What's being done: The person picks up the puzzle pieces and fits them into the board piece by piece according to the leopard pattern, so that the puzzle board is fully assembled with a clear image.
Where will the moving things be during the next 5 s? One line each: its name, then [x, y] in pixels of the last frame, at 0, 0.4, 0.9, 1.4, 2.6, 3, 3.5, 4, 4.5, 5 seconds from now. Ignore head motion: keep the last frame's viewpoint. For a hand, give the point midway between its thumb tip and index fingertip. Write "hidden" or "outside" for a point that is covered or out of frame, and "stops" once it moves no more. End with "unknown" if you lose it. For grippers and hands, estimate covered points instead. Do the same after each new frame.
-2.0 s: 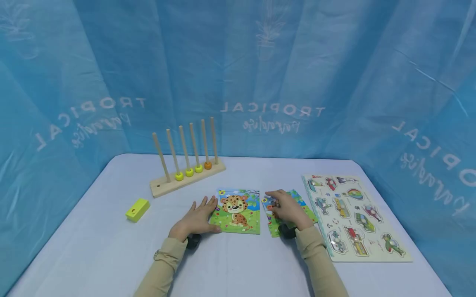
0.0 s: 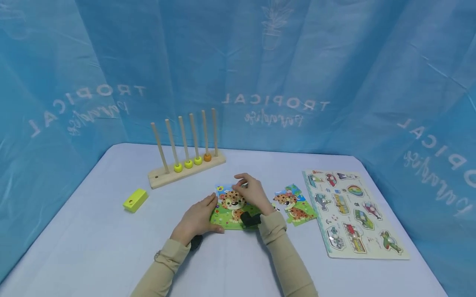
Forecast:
leopard forehead puzzle piece: [282, 198] [282, 199] [282, 197] [281, 191] [236, 192] stops
blue leafy corner puzzle piece: [293, 191] [293, 191] [293, 191] [293, 191] [293, 191] [293, 191] [293, 188] [293, 186] [273, 180] [252, 191]
right hand: [230, 182] [279, 187] [276, 195] [275, 186] [231, 188] [232, 183] [288, 178] [285, 182] [268, 176] [246, 187]

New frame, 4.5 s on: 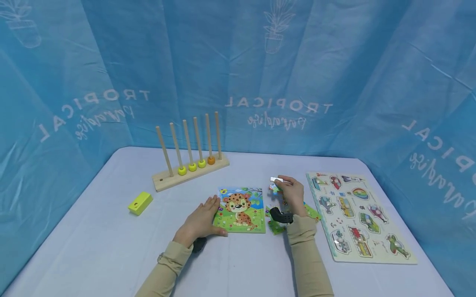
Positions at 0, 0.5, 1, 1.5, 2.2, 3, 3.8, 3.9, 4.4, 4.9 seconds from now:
blue leafy corner puzzle piece: [277, 183] [255, 194] stops
leopard face puzzle piece: [290, 203] [290, 203] [290, 203] [289, 202] [289, 201] [249, 202] [239, 207] stops
right hand: [271, 179] [249, 190] [246, 191] [258, 182] [281, 198] [248, 191] [236, 201] [235, 201] [250, 190] [273, 203]

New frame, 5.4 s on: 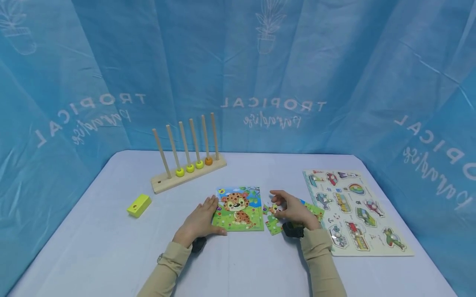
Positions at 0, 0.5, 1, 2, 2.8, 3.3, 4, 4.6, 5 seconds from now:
green puzzle piece with leopard cheek: [272, 210] [268, 194] [251, 198] [228, 205] [223, 208] stops
blue and green puzzle piece: [297, 202] [297, 202] [297, 202] [297, 202] [303, 204] [290, 197] [285, 194] [255, 202] [254, 204]
right hand: [267, 203] [261, 198] [245, 197] [225, 201] [294, 191] [281, 194] [276, 189] [247, 199] [245, 201]

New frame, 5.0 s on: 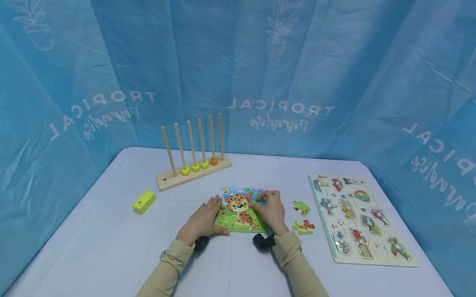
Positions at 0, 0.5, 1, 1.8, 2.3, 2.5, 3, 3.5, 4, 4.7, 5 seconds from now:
green corner puzzle piece with leopard tail: hidden hidden [296, 205] [293, 207] [293, 206] [295, 207] [288, 206] [269, 209] [261, 215] [259, 222] [259, 223]
right hand: [248, 203] [278, 190] [288, 199] [288, 201] [285, 208] [286, 209] [283, 202] [263, 203] [250, 213] stops

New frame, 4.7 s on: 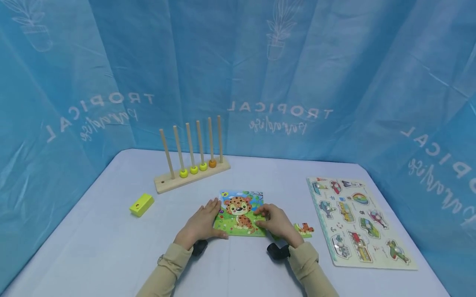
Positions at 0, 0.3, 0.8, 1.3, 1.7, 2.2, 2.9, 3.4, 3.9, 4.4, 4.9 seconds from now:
leopard paws puzzle piece: [304, 229] [304, 229] [304, 229] [304, 229] [300, 225] [285, 202] [271, 204] [255, 209] [245, 213] [242, 220] [241, 223]
right hand: [250, 219] [249, 218] [269, 202] [294, 208] [295, 225] [281, 204] [268, 199] [254, 204] [242, 211] [239, 216] [237, 219]

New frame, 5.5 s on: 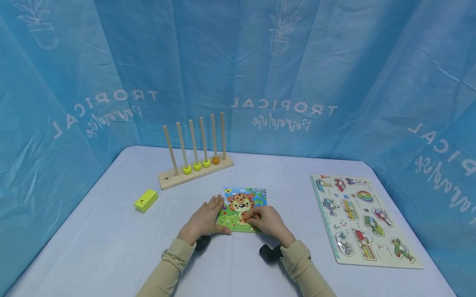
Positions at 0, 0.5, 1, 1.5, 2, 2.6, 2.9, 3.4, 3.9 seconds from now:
green grass corner puzzle piece: hidden hidden [278, 226] [284, 220] [274, 196] [244, 202] [232, 215] [228, 218] [228, 220]
right hand: [241, 219] [249, 212] [270, 220] [271, 216] [265, 194] [238, 197] [227, 207] [221, 211] [220, 210]

